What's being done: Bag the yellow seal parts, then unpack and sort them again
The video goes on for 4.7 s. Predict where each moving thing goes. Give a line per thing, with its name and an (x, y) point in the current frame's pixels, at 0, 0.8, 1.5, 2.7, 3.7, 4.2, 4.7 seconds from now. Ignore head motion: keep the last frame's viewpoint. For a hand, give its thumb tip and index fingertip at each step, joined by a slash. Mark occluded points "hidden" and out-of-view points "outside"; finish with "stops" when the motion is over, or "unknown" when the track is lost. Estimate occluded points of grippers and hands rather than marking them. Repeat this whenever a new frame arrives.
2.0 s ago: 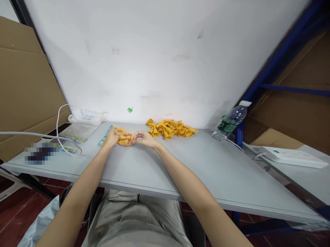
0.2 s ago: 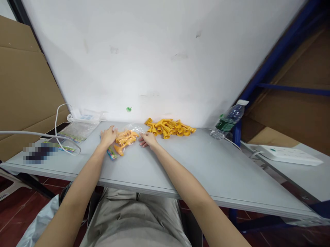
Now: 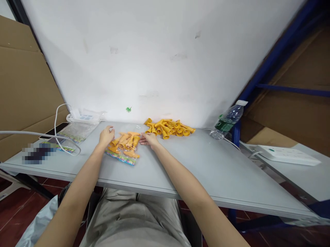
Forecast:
clear bag of yellow seal parts: (125, 145) (134, 145) (133, 145) (129, 146) (210, 121) (204, 127) (199, 133)
left hand: (113, 130)/(113, 127) (124, 130)/(124, 131) (123, 131)/(124, 129) (121, 126)/(123, 126) (121, 130)/(121, 128) stops
right hand: (139, 132)/(142, 135) (144, 132)/(146, 133) (143, 131)/(144, 130) (129, 134)/(134, 134) (210, 126)/(218, 124) unknown

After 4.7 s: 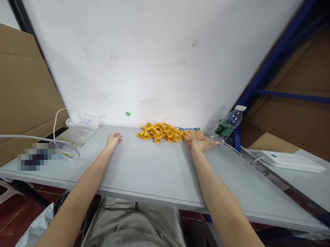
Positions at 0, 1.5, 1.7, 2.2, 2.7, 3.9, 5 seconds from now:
clear bag with colorful header: (76, 136) (76, 136) (76, 136) (74, 136) (98, 123) (109, 137) (113, 135)
left hand: (121, 135)/(120, 134) (116, 136)/(118, 132) (104, 135)/(100, 128) (87, 138)/(88, 137) (103, 124)/(109, 118) (129, 138)/(122, 137) (123, 139)/(124, 140)
right hand: (195, 137)/(210, 134) (193, 136)/(202, 136) (193, 136)/(202, 136) (194, 135)/(201, 135) (191, 134)/(197, 128) (143, 138)/(142, 134) (145, 128)/(147, 124)

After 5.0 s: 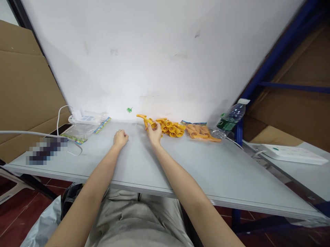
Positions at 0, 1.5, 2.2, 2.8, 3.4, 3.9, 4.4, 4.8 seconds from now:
clear bag with colorful header: (116, 131) (119, 131) (122, 131) (124, 133) (123, 134) (124, 136) stops
yellow seal part: (147, 121) (134, 135) (126, 136) (116, 134) (116, 136) (119, 140) stops
left hand: (125, 135)/(126, 136) (127, 135)/(128, 136) (108, 131)/(107, 132) (108, 132)/(107, 134) (110, 131)/(112, 130) (115, 134)/(119, 132) stops
right hand: (147, 124)/(149, 120) (130, 136)/(129, 136) (130, 142)/(133, 140) (120, 137)/(125, 137) (120, 140)/(122, 138) (140, 131)/(137, 130) (147, 134)/(144, 130) (150, 134)/(150, 131)

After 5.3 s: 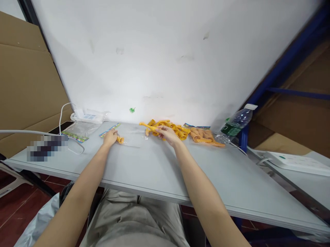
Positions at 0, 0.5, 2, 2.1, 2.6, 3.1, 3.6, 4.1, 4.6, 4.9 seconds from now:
yellow seal part: (149, 127) (136, 137) (126, 132) stops
yellow seal part: hidden hidden hidden hidden hidden hidden hidden (144, 126) (145, 128) (153, 113)
right hand: (155, 130)/(156, 129) (142, 141)/(143, 136) (159, 134)/(159, 126) (158, 134)/(158, 126) (156, 132)/(156, 124) (158, 135)/(154, 130) (152, 131)/(151, 131) (150, 126)/(148, 123) (152, 127)/(150, 127) (156, 116)/(155, 117)

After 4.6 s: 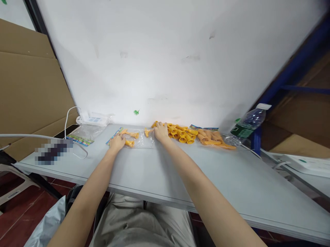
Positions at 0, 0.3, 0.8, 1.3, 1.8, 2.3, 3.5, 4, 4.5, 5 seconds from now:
yellow seal part: (129, 143) (129, 143) (128, 144) (129, 144) (129, 143) (133, 146) (134, 149) (135, 147) (134, 145) (135, 148)
yellow seal part: (130, 134) (130, 134) (131, 135) (131, 135) (131, 134) (135, 135) (137, 137) stops
yellow seal part: (150, 130) (158, 115) (154, 134) (147, 141) (146, 142) (152, 139) (149, 139) (144, 136) (140, 133) (140, 136)
left hand: (123, 137)/(124, 136) (123, 137)/(124, 136) (123, 137)/(124, 134) (123, 137)/(124, 134) (123, 137)/(124, 134) (128, 140)/(130, 139) (139, 136)/(140, 136) (135, 135)/(133, 134) (127, 130)/(129, 128) (127, 131)/(131, 128)
right hand: (157, 130)/(154, 130) (161, 118)/(160, 119) (158, 127)/(158, 128) (155, 141)/(154, 133) (149, 147)/(151, 146) (157, 144)/(157, 145) (157, 143)/(156, 143) (152, 139)/(150, 139) (148, 139)/(146, 137) (144, 143)/(144, 147)

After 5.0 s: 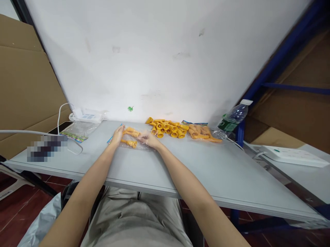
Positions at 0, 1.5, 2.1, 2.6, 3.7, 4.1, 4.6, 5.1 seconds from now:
yellow seal part: hidden hidden hidden (155, 124) (151, 123) (140, 134) (133, 135) (136, 137)
left hand: (121, 127)/(125, 125) (122, 134)/(122, 130) (115, 132)/(116, 129) (121, 131)/(123, 128) (123, 131)/(125, 130) (123, 131)/(124, 130) (127, 131)/(125, 129) (122, 128)/(120, 127)
right hand: (137, 138)/(137, 142) (138, 138)/(140, 133) (153, 127)/(152, 126) (153, 133)/(152, 132) (147, 123)/(149, 120) (143, 139)/(138, 135) (132, 138)/(134, 138) (143, 136)/(142, 136)

